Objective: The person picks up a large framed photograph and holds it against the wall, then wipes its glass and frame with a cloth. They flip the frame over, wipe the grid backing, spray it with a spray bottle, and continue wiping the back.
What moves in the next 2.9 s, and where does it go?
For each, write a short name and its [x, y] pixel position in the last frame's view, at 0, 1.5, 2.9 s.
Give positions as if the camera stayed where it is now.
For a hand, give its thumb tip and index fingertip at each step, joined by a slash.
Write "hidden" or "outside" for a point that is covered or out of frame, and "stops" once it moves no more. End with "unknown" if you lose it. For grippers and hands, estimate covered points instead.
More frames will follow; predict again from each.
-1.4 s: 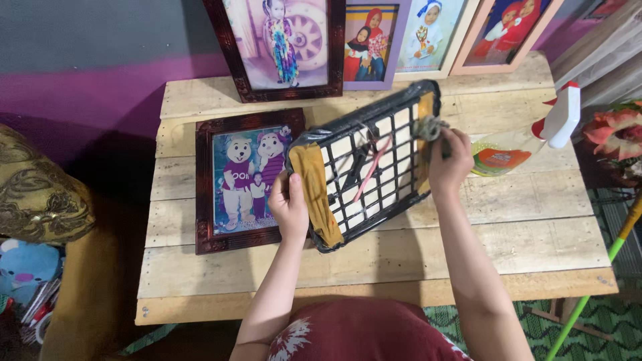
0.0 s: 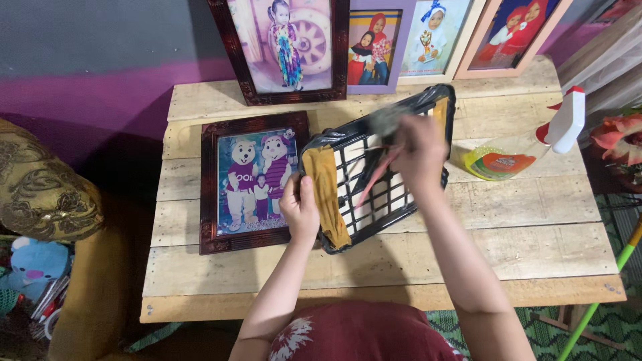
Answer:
small grey cloth: [387, 121] [355, 185] [420, 154]
right hand: [403, 137]/[395, 129] [362, 201]/[357, 195] [424, 180]/[422, 172]

